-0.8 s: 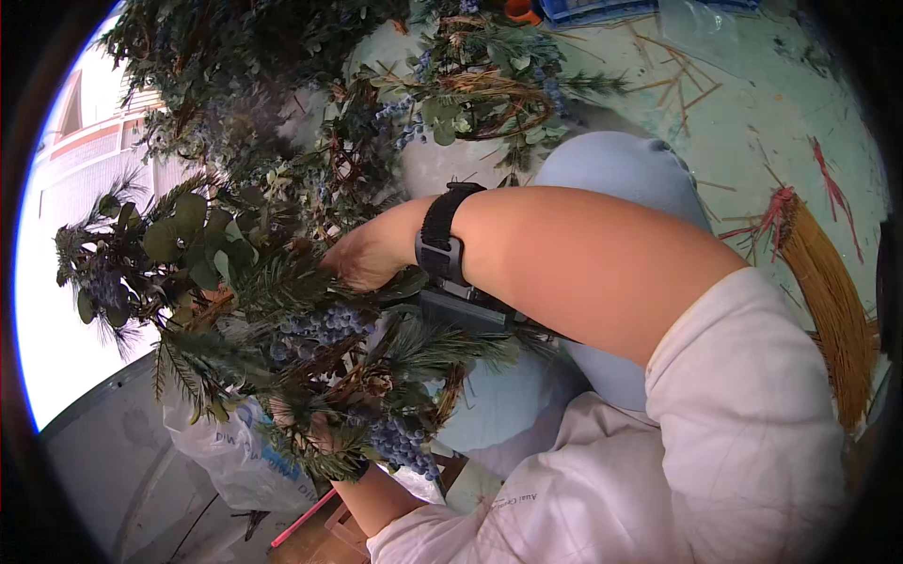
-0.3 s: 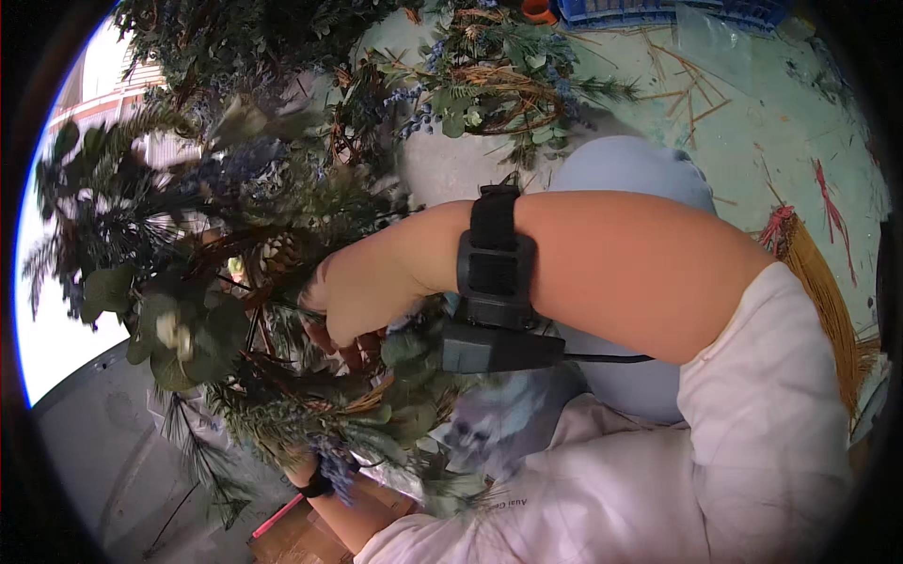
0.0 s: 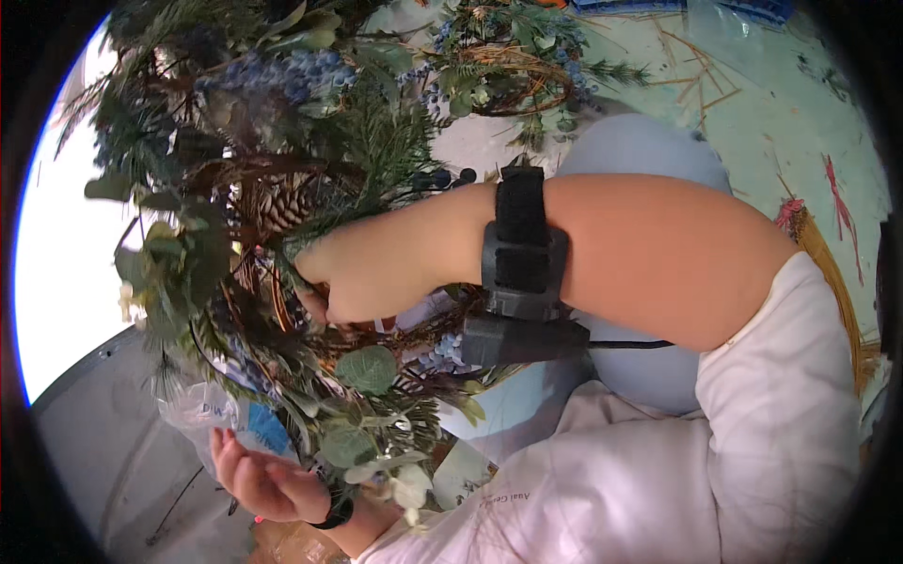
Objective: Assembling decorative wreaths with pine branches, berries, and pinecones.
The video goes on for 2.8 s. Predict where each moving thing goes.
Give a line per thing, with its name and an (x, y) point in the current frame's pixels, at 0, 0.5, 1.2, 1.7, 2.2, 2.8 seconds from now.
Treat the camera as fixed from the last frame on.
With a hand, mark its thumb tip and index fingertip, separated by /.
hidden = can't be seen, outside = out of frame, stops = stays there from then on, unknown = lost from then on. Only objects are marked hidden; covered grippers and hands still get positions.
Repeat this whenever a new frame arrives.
large pine and blueberry wreath: (282, 233) (298, 228) (301, 225) (302, 228) (316, 224) (327, 214)
left hand: (274, 454)/(246, 441) (330, 404)/(336, 376) (343, 403)/(340, 394) (342, 383)/(335, 370) (325, 346)/(323, 363) (300, 357)/(281, 331)
right hand: (346, 305)/(333, 315) (362, 308)/(359, 311) (351, 304)/(358, 304) (350, 311)/(358, 316) (359, 352)/(366, 326) (319, 282)/(354, 264)

